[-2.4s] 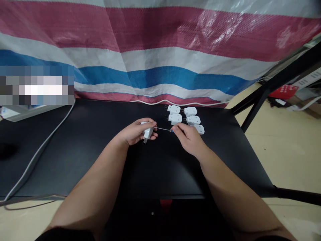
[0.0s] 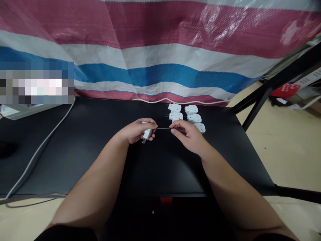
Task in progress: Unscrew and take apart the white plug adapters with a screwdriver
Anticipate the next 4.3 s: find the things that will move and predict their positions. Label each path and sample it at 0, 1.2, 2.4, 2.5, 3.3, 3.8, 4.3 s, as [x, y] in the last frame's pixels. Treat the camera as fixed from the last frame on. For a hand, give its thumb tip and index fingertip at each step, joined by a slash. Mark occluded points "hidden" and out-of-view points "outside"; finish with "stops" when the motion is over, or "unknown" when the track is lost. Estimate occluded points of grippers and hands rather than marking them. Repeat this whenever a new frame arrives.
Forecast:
small screwdriver: [172, 129] [171, 128] [173, 124] [174, 123] [174, 125] [175, 123] [178, 119]
white plug adapter body: [147, 132] [147, 132] [149, 120] [150, 123] [154, 126] [151, 125] [151, 119]
left hand: [159, 126]/[156, 126] [159, 127]/[156, 126] [152, 125]/[149, 115] [155, 125]/[152, 117] [158, 125]/[159, 118] [156, 118]/[157, 117] [154, 114]/[153, 115]
right hand: [171, 129]/[169, 128] [172, 129]/[169, 130] [174, 124]/[174, 127] [175, 124]/[174, 127] [172, 124]/[173, 128] [175, 122]/[175, 127] [180, 121]/[182, 120]

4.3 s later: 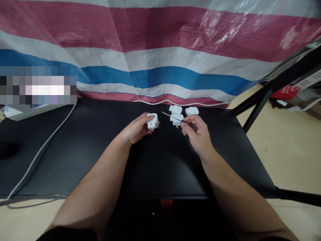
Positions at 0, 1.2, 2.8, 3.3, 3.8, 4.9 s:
small screwdriver: [179, 120] [183, 126] [168, 127] [173, 127] [173, 125] [171, 130]
white plug adapter body: [152, 121] [163, 136] [166, 139] stops
left hand: [155, 116]/[154, 117] [170, 143]/[167, 134] [173, 144]/[175, 137] [174, 143]/[172, 141] [171, 145]/[171, 140] [171, 145]/[172, 137]
right hand: [181, 123]/[183, 122] [179, 125]/[180, 120] [166, 125]/[164, 119] [174, 121]/[181, 121] [174, 125]/[171, 116] [172, 127]/[173, 123]

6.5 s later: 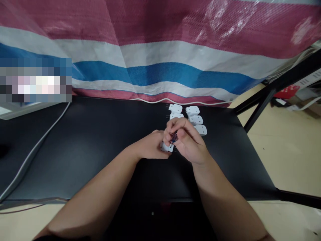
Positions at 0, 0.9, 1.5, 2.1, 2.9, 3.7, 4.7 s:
small screwdriver: [174, 139] [181, 135] [184, 131] [176, 140] [147, 145] hidden hidden
white plug adapter body: hidden [168, 145] [168, 144] [156, 130] [149, 117] [160, 128] [162, 128]
right hand: [179, 131]/[175, 135] [185, 121]/[179, 129] [193, 113]/[177, 126] [169, 124]/[167, 126] [150, 150]/[148, 138] [169, 131]/[164, 128] [162, 134]/[162, 124]

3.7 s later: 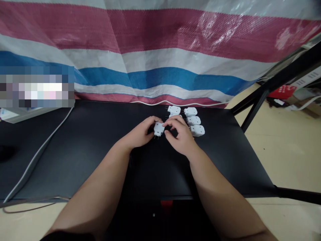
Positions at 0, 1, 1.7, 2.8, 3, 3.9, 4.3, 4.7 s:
white plug adapter body: [159, 129] [161, 129] [159, 132] [157, 130] [153, 123] [161, 130] [160, 132] [159, 132]
white plug adapter cover: hidden hidden hidden [165, 127] [163, 135] [161, 143] stops
left hand: [153, 133]/[164, 124] [163, 136]/[163, 123] [162, 139]/[162, 127] [159, 138]/[159, 127] [155, 130]/[154, 121] [164, 138]/[166, 120] [163, 139]/[165, 125] [162, 139]/[164, 128]
right hand: [168, 131]/[163, 128] [161, 135]/[161, 125] [161, 137]/[160, 128] [162, 136]/[165, 126] [162, 142]/[163, 133] [167, 129]/[164, 125] stops

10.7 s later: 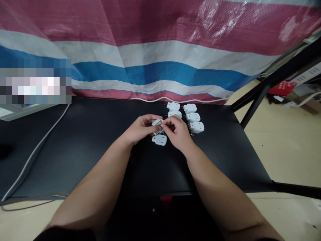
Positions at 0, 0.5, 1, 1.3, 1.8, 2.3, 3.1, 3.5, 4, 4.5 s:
left hand: [164, 129]/[163, 120] [165, 128]/[164, 120] [163, 128]/[164, 119] [163, 132]/[165, 119] [160, 126]/[159, 114] [161, 129]/[161, 117] [162, 131]/[162, 119] [162, 132]/[163, 119] [161, 135]/[166, 122] [160, 138]/[161, 121]

